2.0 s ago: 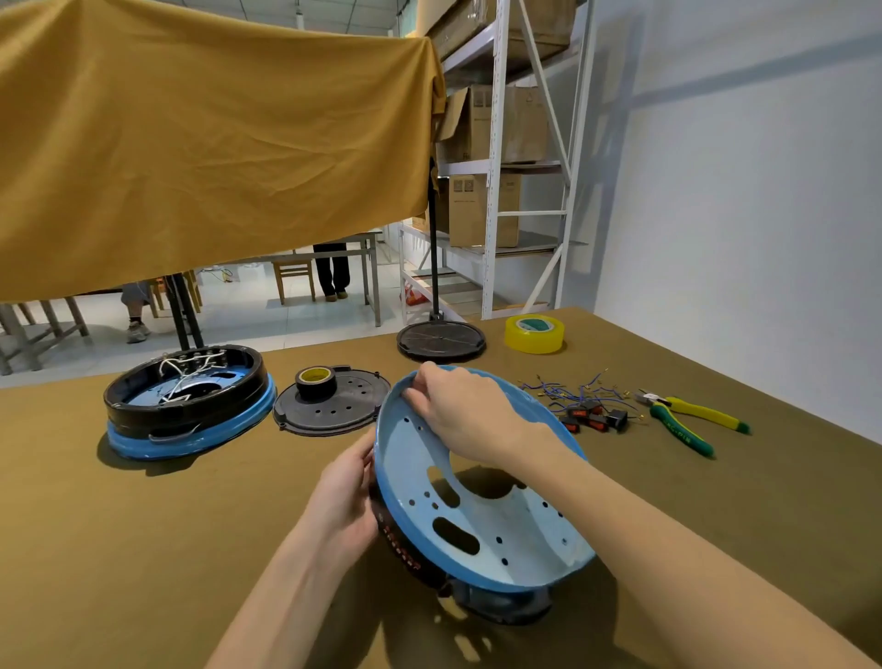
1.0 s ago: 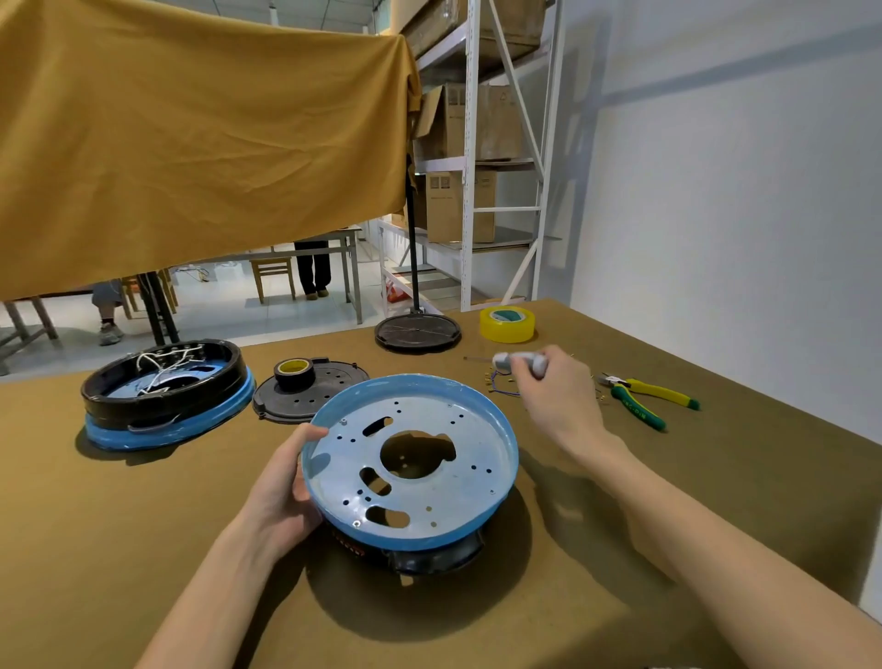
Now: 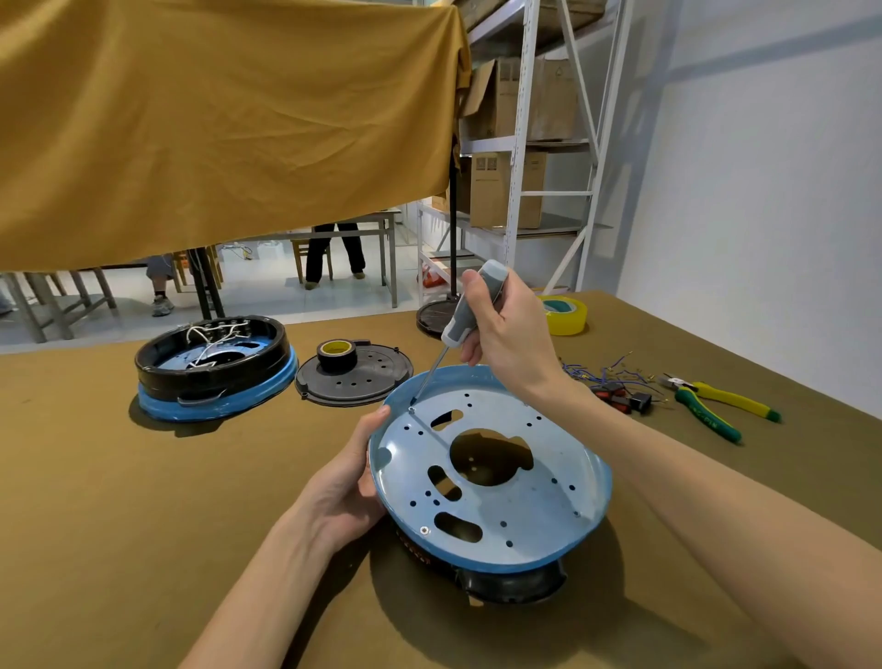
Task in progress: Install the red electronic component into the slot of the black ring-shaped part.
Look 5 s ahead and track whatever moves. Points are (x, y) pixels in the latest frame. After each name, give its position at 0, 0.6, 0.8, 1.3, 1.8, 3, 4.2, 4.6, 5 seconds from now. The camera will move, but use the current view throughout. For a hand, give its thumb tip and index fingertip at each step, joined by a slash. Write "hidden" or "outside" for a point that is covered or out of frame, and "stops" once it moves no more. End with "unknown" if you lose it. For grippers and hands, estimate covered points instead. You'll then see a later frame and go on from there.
blue and black ring-shaped housing: (489, 479) (493, 480) (498, 485) (500, 487) (501, 487) (499, 489) (452, 398) (448, 347) (456, 370)
gray-handled screwdriver: (466, 313) (425, 307) (423, 308) (436, 316) (430, 318) (435, 320) (546, 308) (575, 371) (589, 396)
left hand: (401, 412)/(423, 433) (402, 413)/(426, 433) (408, 415)/(427, 435) (413, 419)/(430, 438) (413, 420)/(426, 442) (410, 415)/(427, 445) (434, 323)/(419, 326) (492, 354)/(439, 277) (494, 400)/(444, 304)
right hand: (467, 273)/(468, 294) (409, 269)/(422, 263) (413, 287)/(403, 276) (405, 291)/(452, 293) (412, 300)/(425, 287) (417, 306)/(445, 298) (556, 313)/(557, 310) (575, 375)/(570, 376) (587, 395)/(586, 407)

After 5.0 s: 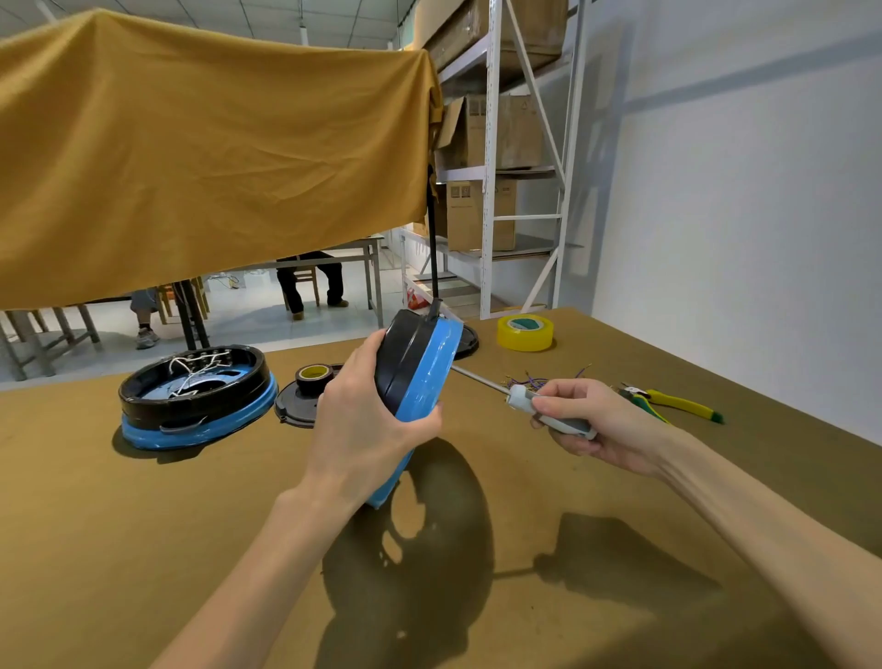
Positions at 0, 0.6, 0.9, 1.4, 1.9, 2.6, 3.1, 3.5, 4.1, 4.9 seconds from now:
blue and black ring-shaped housing: (411, 386) (437, 386) (464, 438) (459, 463) (455, 460) (451, 458) (450, 457) (456, 457) (457, 457) (453, 448)
gray-handled screwdriver: (535, 406) (572, 427) (583, 451) (593, 453) stops
small black power socket: (596, 411) (596, 411) (596, 411) (596, 411) (596, 411) (596, 411) (596, 411) (598, 413) (575, 384) (529, 395)
left hand: (445, 412)/(398, 329) (454, 426)/(412, 337) (500, 510)/(505, 414) (445, 448)/(439, 429) (395, 437)/(383, 402) (388, 436)/(374, 406) (387, 434)/(375, 406) (395, 435)/(382, 408) (398, 436)/(384, 410) (460, 473)/(463, 457)
right hand: (529, 404)/(531, 415) (552, 419)/(552, 434) (570, 454)/(583, 447) (507, 436)/(514, 409) (557, 400)/(557, 398) (546, 409)/(541, 397) (606, 411)/(599, 398) (586, 420)/(593, 407) (576, 388)/(573, 378) (535, 391)/(525, 385)

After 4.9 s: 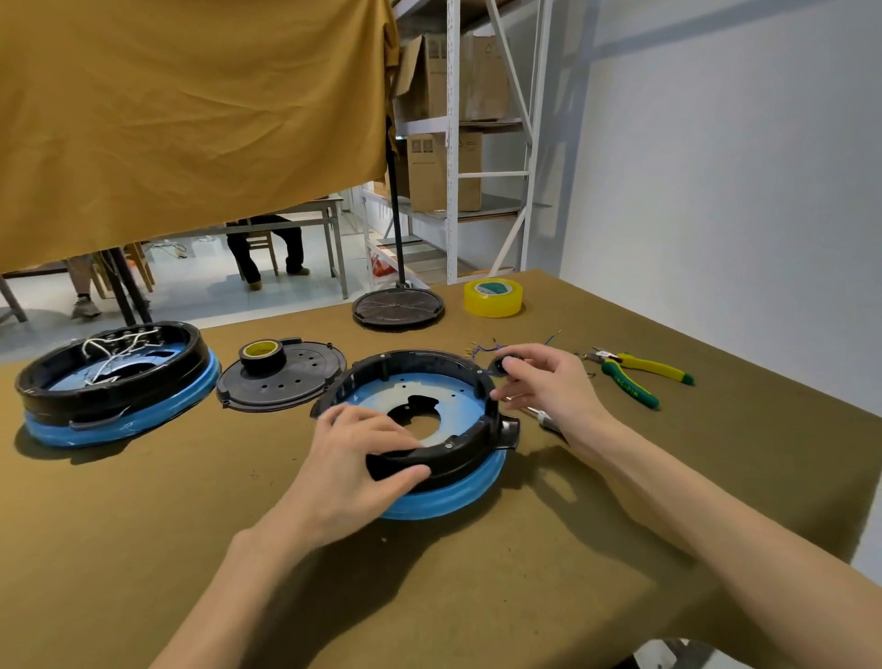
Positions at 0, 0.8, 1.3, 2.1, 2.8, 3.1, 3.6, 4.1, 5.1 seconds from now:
blue and black ring-shaped housing: (415, 432) (409, 448) (402, 432) stops
small black power socket: (499, 367) (510, 384) (472, 420) (420, 446) (416, 441) (421, 443) (422, 443) (429, 436) (434, 445)
left hand: (423, 460)/(427, 440) (412, 463)/(404, 465) (411, 458)/(418, 445) (408, 461)/(410, 426) (396, 444)/(405, 419) (400, 446)/(405, 422) (405, 442)/(409, 417) (418, 430)/(436, 401) (416, 460)/(425, 418)
right hand: (505, 362)/(494, 356) (516, 381)/(503, 372) (469, 428)/(473, 404) (430, 451)/(418, 428) (433, 425)/(422, 426) (438, 438)/(420, 426) (440, 438)/(430, 428) (421, 448)/(407, 408) (455, 439)/(428, 417)

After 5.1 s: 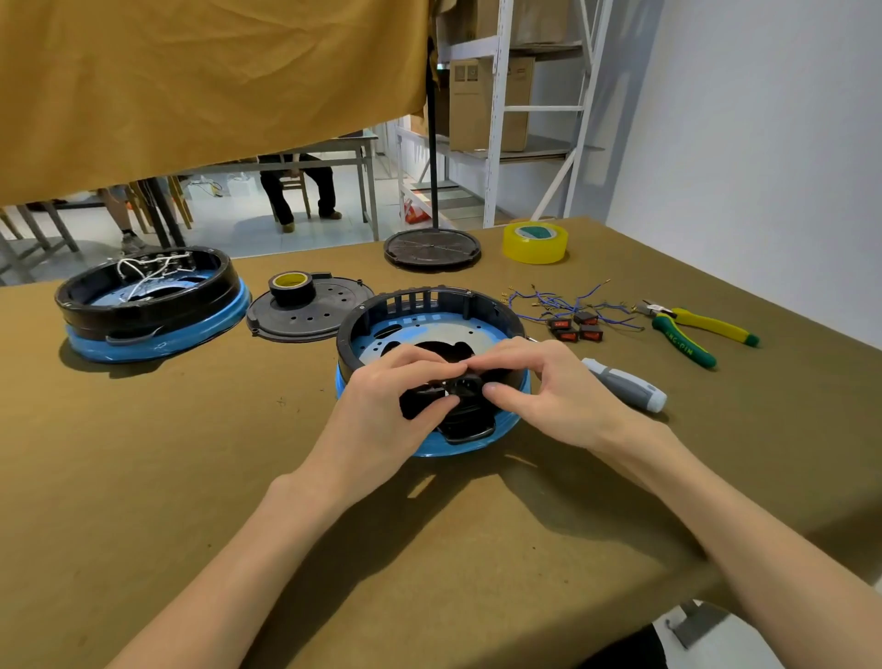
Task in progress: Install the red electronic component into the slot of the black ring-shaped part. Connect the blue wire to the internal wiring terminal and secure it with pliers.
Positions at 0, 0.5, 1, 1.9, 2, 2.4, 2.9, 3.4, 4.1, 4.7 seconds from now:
gray-handled screwdriver: (616, 382) (616, 382) (616, 382) (616, 382) (616, 382) (616, 382) (616, 382) (616, 382) (616, 382) (572, 361)
small black power socket: (469, 383) (460, 382) (458, 380) (458, 381) (457, 381) (460, 374) (460, 391) (450, 388) (450, 388) (467, 383)
left hand: (447, 399)/(459, 356) (463, 396)/(455, 359) (453, 407)/(456, 358) (436, 406)/(445, 362) (437, 407)/(445, 362) (439, 395)/(439, 357) (448, 411)/(446, 380) (439, 406)/(436, 377) (442, 407)/(430, 384) (447, 403)/(460, 369)
right hand: (489, 381)/(462, 356) (478, 382)/(461, 359) (477, 380)/(461, 359) (476, 387)/(458, 355) (473, 392)/(455, 358) (466, 390)/(451, 350) (460, 406)/(450, 375) (461, 391)/(442, 372) (454, 343)/(451, 326) (582, 369)/(589, 358)

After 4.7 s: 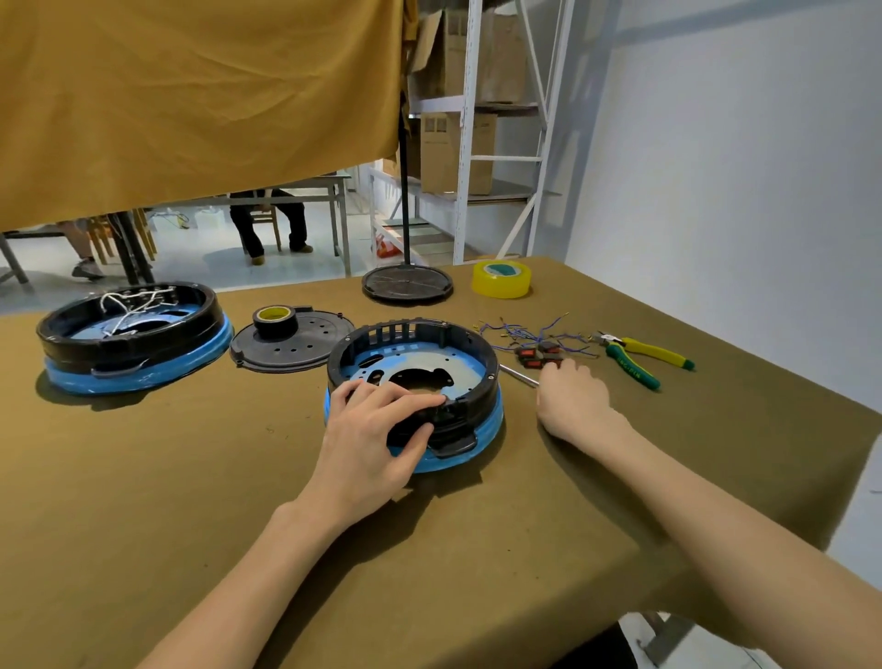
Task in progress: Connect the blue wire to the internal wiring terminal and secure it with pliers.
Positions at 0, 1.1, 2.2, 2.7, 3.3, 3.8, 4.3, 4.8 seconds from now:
blue and black ring-shaped housing: (415, 393) (413, 392) (415, 391) (426, 415) (426, 415) (428, 415) (436, 422) (431, 429)
gray-handled screwdriver: (537, 385) (436, 324) hidden (545, 397) stops
red and black rocker switch: (531, 363) (531, 363) hidden hidden (533, 357) (474, 334) (428, 342) (453, 338)
left hand: (429, 423)/(440, 393) (439, 414)/(427, 386) (374, 379)/(327, 342) (342, 375)/(347, 349) (345, 375)/(347, 346) (348, 377)/(347, 347) (346, 375)/(350, 358) (350, 386)/(357, 418)
right hand: (547, 392)/(553, 383) (433, 287)/(423, 315) (466, 348)/(472, 333) (525, 344)/(525, 345) (541, 341)/(535, 321) (471, 331)/(466, 316) (440, 344)/(426, 335) (456, 343)/(449, 326)

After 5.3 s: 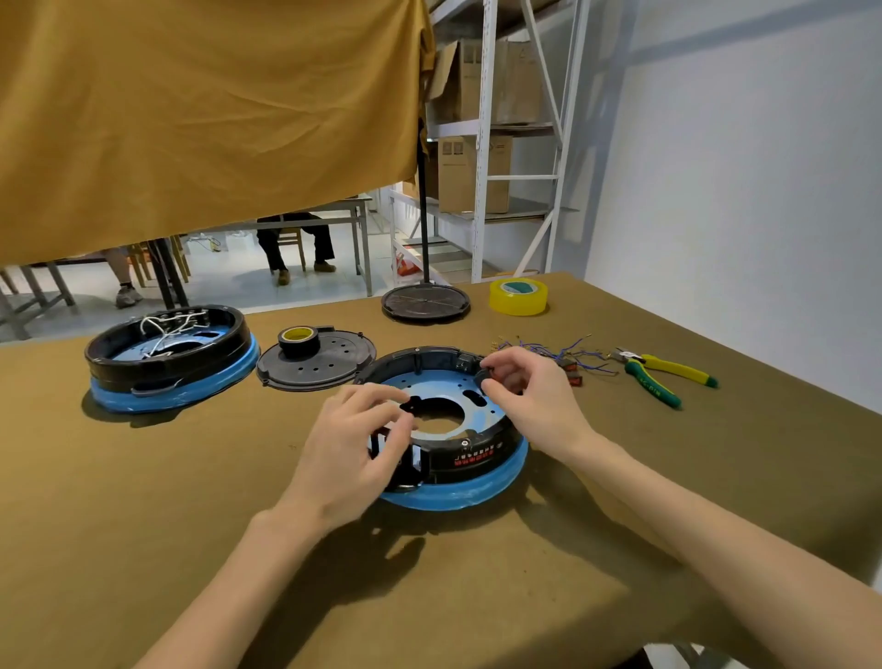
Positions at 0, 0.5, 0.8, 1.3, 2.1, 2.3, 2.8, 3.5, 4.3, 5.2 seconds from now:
blue and black ring-shaped housing: (438, 428) (423, 423) (423, 419) (425, 423) (423, 423) (422, 423) (420, 422) stops
red and black rocker switch: (485, 372) (472, 362) (489, 406) (471, 435) (475, 442) (479, 443) (474, 435) stops
left hand: (411, 412)/(417, 428) (455, 442)/(446, 421) (455, 437)/(451, 413) (457, 432)/(462, 405) (459, 439)/(461, 414) (463, 448)/(455, 404) (478, 444)/(458, 416) (476, 441)/(460, 413) (475, 437)/(461, 416) (471, 425)/(462, 418)
right hand: (486, 381)/(482, 366) (475, 371)/(477, 349) (491, 420)/(489, 383) (468, 449)/(470, 412) (470, 454)/(468, 417) (472, 453)/(472, 420) (482, 449)/(488, 411) (485, 439)/(474, 427) (484, 441)/(484, 421) (481, 431)/(472, 418)

